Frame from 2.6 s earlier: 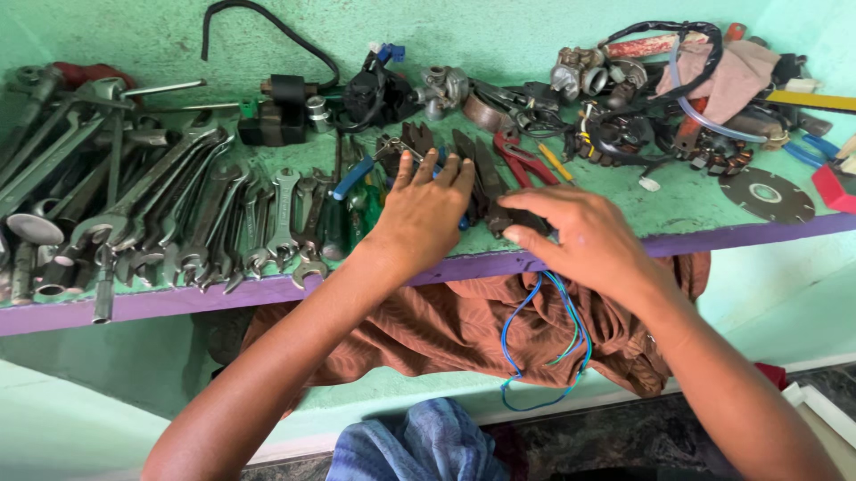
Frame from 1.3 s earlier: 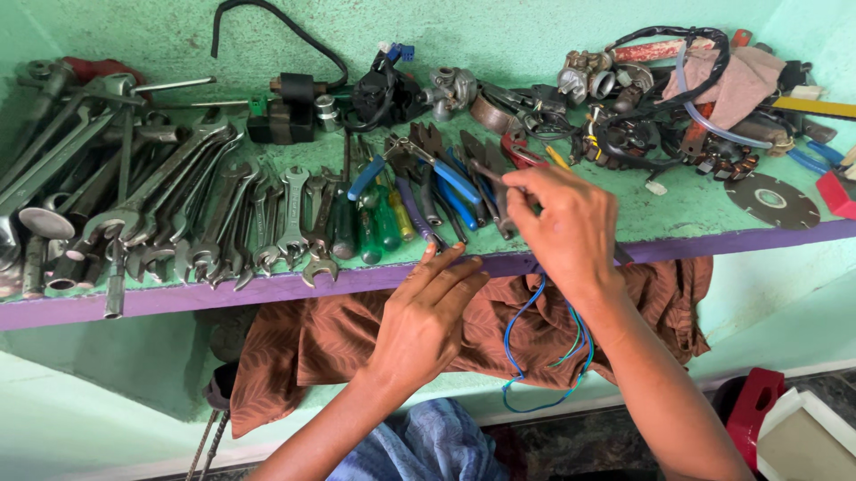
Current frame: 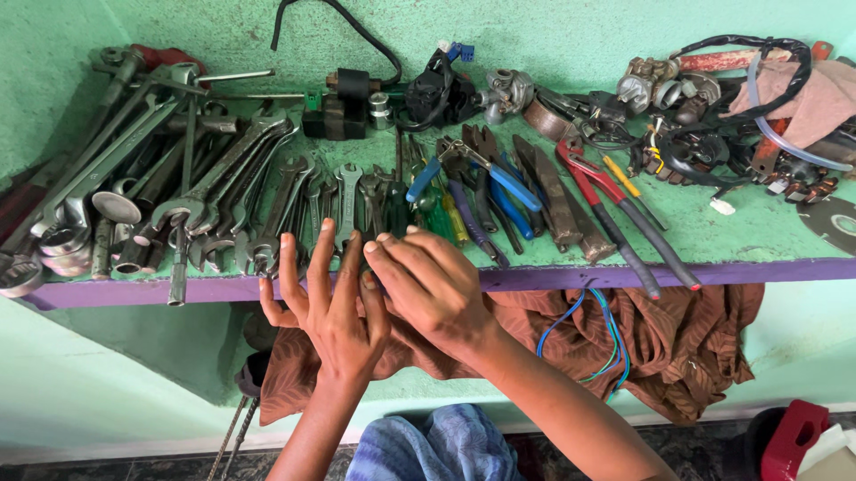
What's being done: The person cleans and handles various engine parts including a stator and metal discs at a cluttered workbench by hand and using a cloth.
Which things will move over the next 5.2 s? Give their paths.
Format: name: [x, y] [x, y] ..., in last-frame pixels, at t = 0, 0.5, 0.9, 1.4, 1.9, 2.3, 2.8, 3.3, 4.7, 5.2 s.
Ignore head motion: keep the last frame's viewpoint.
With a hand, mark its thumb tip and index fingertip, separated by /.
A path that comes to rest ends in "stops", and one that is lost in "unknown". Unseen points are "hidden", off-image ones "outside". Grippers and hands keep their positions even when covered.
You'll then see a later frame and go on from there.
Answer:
left hand: [364, 273]/[356, 238] [364, 277]/[354, 240] [401, 291]/[392, 250] [479, 296]/[483, 252] [584, 303]/[601, 261] [650, 312]/[671, 266] [691, 315]/[691, 275] [712, 283]/[684, 264] [646, 199]/[653, 185] [642, 201]/[641, 162]
right hand: [376, 271]/[374, 241] [384, 264]/[374, 229] [418, 274]/[413, 243] [511, 272]/[507, 250] [628, 281]/[628, 259] [694, 286]/[693, 271] [726, 267]/[724, 252] [720, 198]/[721, 189] [670, 183]/[681, 158] [660, 202]/[666, 169]

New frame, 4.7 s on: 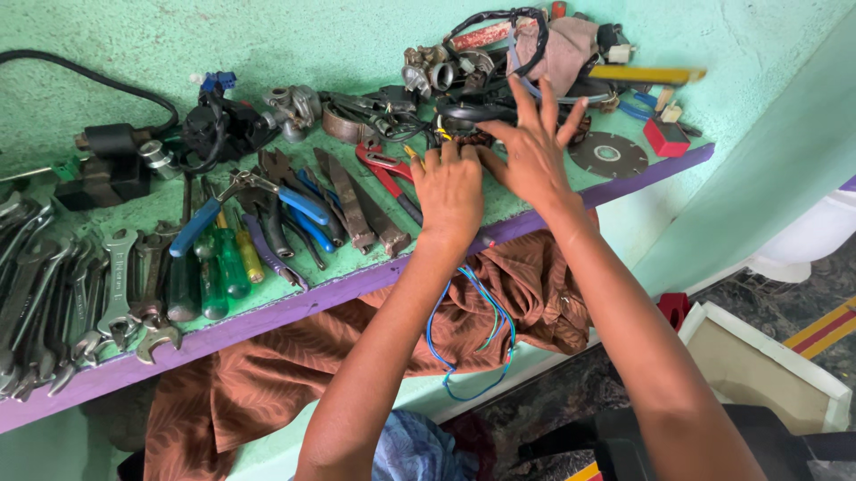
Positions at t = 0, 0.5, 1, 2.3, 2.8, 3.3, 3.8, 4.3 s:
copper-coil stator with black wiring harness: [471, 131] [469, 133] [469, 138] [475, 136] [471, 154] stops
left hand: [463, 174]/[464, 160] [462, 177]/[450, 141] [475, 177]/[449, 134] [458, 181]/[412, 111] [456, 177]/[432, 122] [499, 192]/[470, 162] [504, 188]/[460, 161] [509, 189]/[456, 158]
right hand: [481, 153]/[482, 128] [480, 171]/[474, 142] [477, 172]/[473, 147] [470, 158]/[481, 138] [481, 152]/[482, 161] [516, 102]/[513, 89] [522, 100]/[513, 97] [512, 118]/[531, 134]

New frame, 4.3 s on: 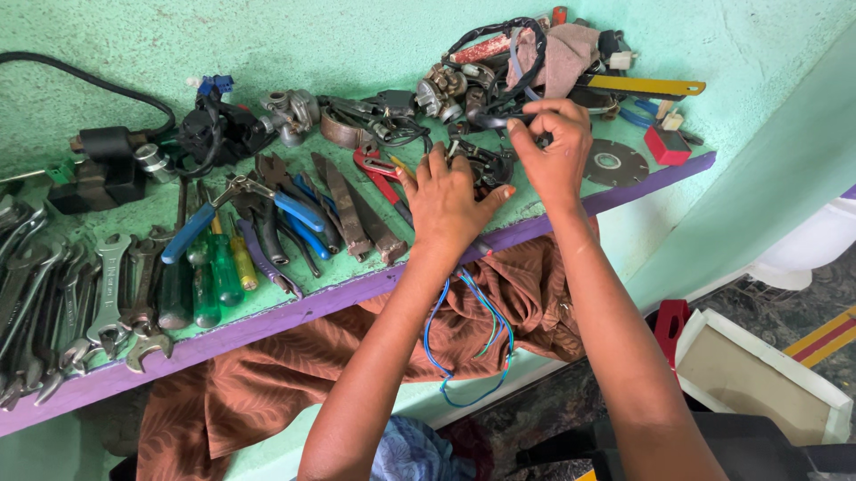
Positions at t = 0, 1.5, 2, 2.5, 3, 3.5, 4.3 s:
round metal cutting disc: [610, 162] [610, 162] [607, 162] [622, 159] [652, 169] [629, 176] [606, 175]
left hand: [510, 195]/[457, 163] [510, 195]/[461, 165] [509, 195]/[461, 166] [508, 196]/[465, 174] stops
right hand: [514, 125]/[533, 141] [614, 163]/[616, 162] [604, 196]/[615, 171] [663, 168]/[654, 164] [705, 162]/[696, 164] [674, 185]/[664, 188] [652, 182]/[643, 193]

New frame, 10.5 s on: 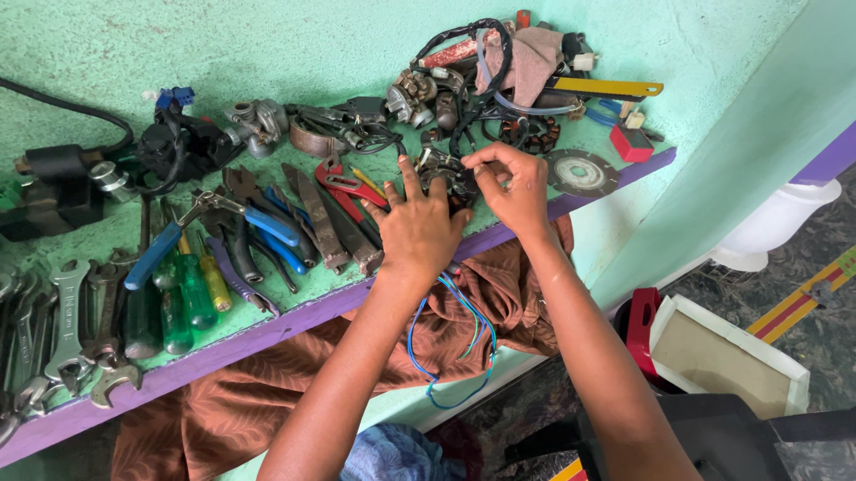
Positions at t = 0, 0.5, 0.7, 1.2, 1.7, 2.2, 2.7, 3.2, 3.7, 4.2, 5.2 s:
copper-coil stator with black wiring harness: [448, 179] [454, 192] [454, 191] [455, 195] [452, 179] [437, 178] [425, 172] [432, 172] [440, 197] [416, 228] [347, 238]
left hand: [469, 217]/[434, 183] [479, 228]/[433, 187] [479, 231]/[434, 185] [477, 230]/[435, 190] [479, 212]/[441, 196] [470, 201]/[425, 189] [458, 184]/[415, 183] [459, 186]/[419, 180] [479, 226]/[429, 203] [447, 256]/[402, 239] [388, 274]/[324, 261]
right hand: [479, 162]/[470, 159] [489, 165]/[482, 169] [487, 162]/[479, 165] [499, 153]/[491, 150] [501, 150]/[490, 150] [475, 186]/[478, 155] [513, 164]/[506, 160] [510, 166]/[502, 164] [521, 164]/[518, 160] [519, 163]/[519, 159] [551, 138]/[561, 141]

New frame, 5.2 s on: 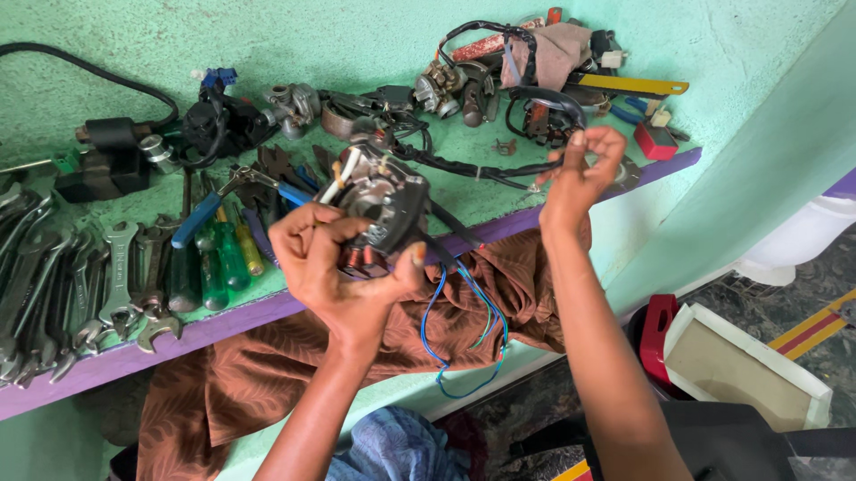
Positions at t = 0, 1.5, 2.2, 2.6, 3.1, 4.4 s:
copper-coil stator with black wiring harness: [379, 215] [391, 202] [457, 173] [479, 175] [513, 189] [562, 202]
left hand: [417, 245]/[360, 229] [417, 223]/[380, 217] [486, 172]/[455, 170] [487, 170]/[479, 181] [476, 158]/[504, 184] [504, 186]/[560, 184]
right hand: [578, 133]/[587, 137] [505, 43]/[485, 39] [472, 104]/[447, 98] [488, 136]/[439, 113] [546, 118]/[516, 101] [597, 198]/[649, 149]

